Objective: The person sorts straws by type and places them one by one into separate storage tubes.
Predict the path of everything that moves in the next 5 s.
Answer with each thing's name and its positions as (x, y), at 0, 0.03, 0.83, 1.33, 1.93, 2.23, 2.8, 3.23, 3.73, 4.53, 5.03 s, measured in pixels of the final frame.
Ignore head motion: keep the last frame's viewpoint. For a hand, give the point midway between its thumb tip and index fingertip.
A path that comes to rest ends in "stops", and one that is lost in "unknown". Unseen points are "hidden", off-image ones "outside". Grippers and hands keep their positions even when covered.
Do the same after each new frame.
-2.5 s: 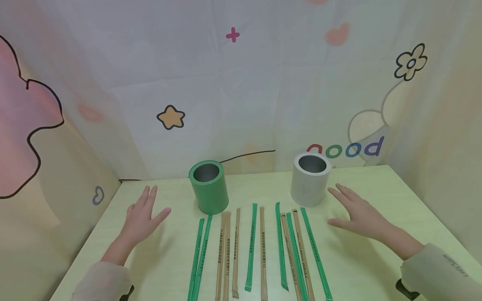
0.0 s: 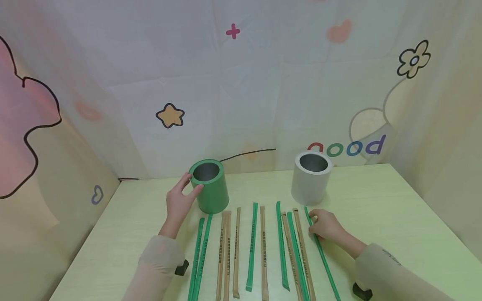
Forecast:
green paper-wrapped straw: (322, 253) (322, 254) (317, 237) (302, 221) (283, 192) (272, 175) (252, 152) (243, 143) (229, 150) (221, 161) (224, 160)
right hand: (308, 218) (308, 218) (304, 201) (292, 187) (282, 163) (276, 149) (263, 134) (256, 130) (242, 136) (229, 153) (234, 163)

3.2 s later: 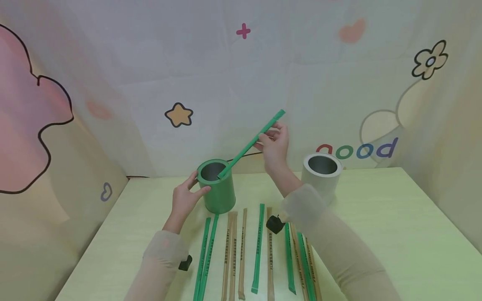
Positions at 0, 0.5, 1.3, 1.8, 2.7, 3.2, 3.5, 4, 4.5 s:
green paper-wrapped straw: (252, 144) (237, 151) (229, 161) stops
right hand: (265, 131) (250, 137) (237, 154) (241, 164) (275, 196) (290, 210) (294, 216) stops

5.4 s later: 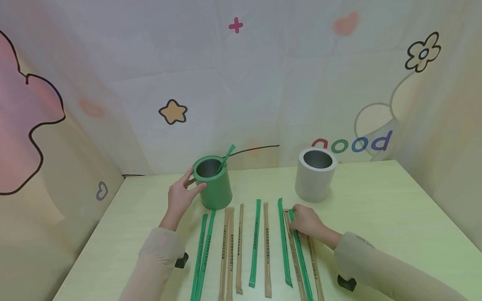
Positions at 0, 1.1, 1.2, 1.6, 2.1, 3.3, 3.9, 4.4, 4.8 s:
green paper-wrapped straw: (300, 254) (299, 245) (299, 243) (295, 222) (278, 187) (246, 140) (231, 155) (227, 160) (224, 163)
right hand: (291, 212) (294, 200) (293, 199) (292, 186) (283, 160) (259, 130) (244, 146) (236, 155) (229, 162)

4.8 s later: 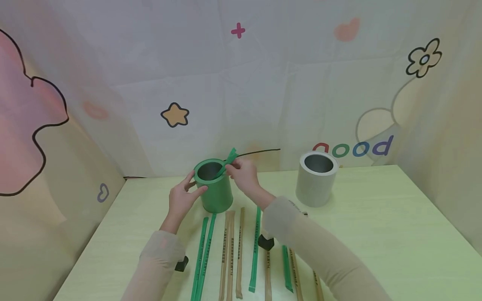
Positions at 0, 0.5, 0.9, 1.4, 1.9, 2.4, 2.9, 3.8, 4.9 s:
green paper-wrapped straw: (285, 253) (285, 253) (285, 253) (285, 253) (285, 253) (285, 253) (286, 247) (281, 247) (285, 240)
right hand: (230, 165) (228, 170) (232, 176) (246, 186) (267, 197) (280, 207) (277, 211) (271, 213) (275, 209)

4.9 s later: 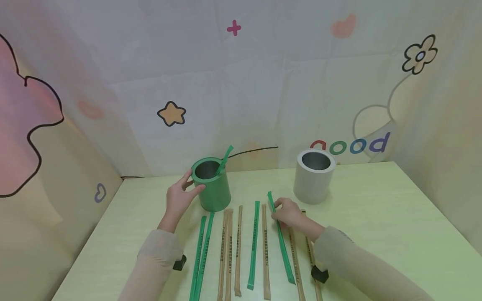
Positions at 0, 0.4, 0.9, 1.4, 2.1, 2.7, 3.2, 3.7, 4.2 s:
green paper-wrapped straw: (281, 237) (278, 226) (265, 197) (256, 162) (247, 144) (235, 152) (230, 156) (224, 162) (223, 162)
right hand: (273, 207) (272, 198) (263, 174) (261, 147) (256, 135) (243, 143) (232, 154) (226, 163) (227, 169)

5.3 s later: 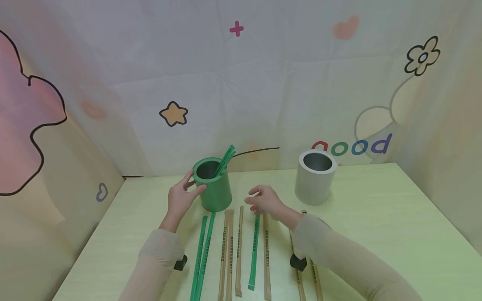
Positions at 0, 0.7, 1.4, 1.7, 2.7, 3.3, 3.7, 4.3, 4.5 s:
green paper-wrapped straw: (255, 245) (255, 245) (255, 245) (256, 245) (259, 239) (256, 213) (255, 195) (248, 153) (244, 147)
right hand: (249, 194) (255, 210) (249, 213) (251, 216) (254, 209) (257, 186) (259, 170) (255, 135) (255, 132)

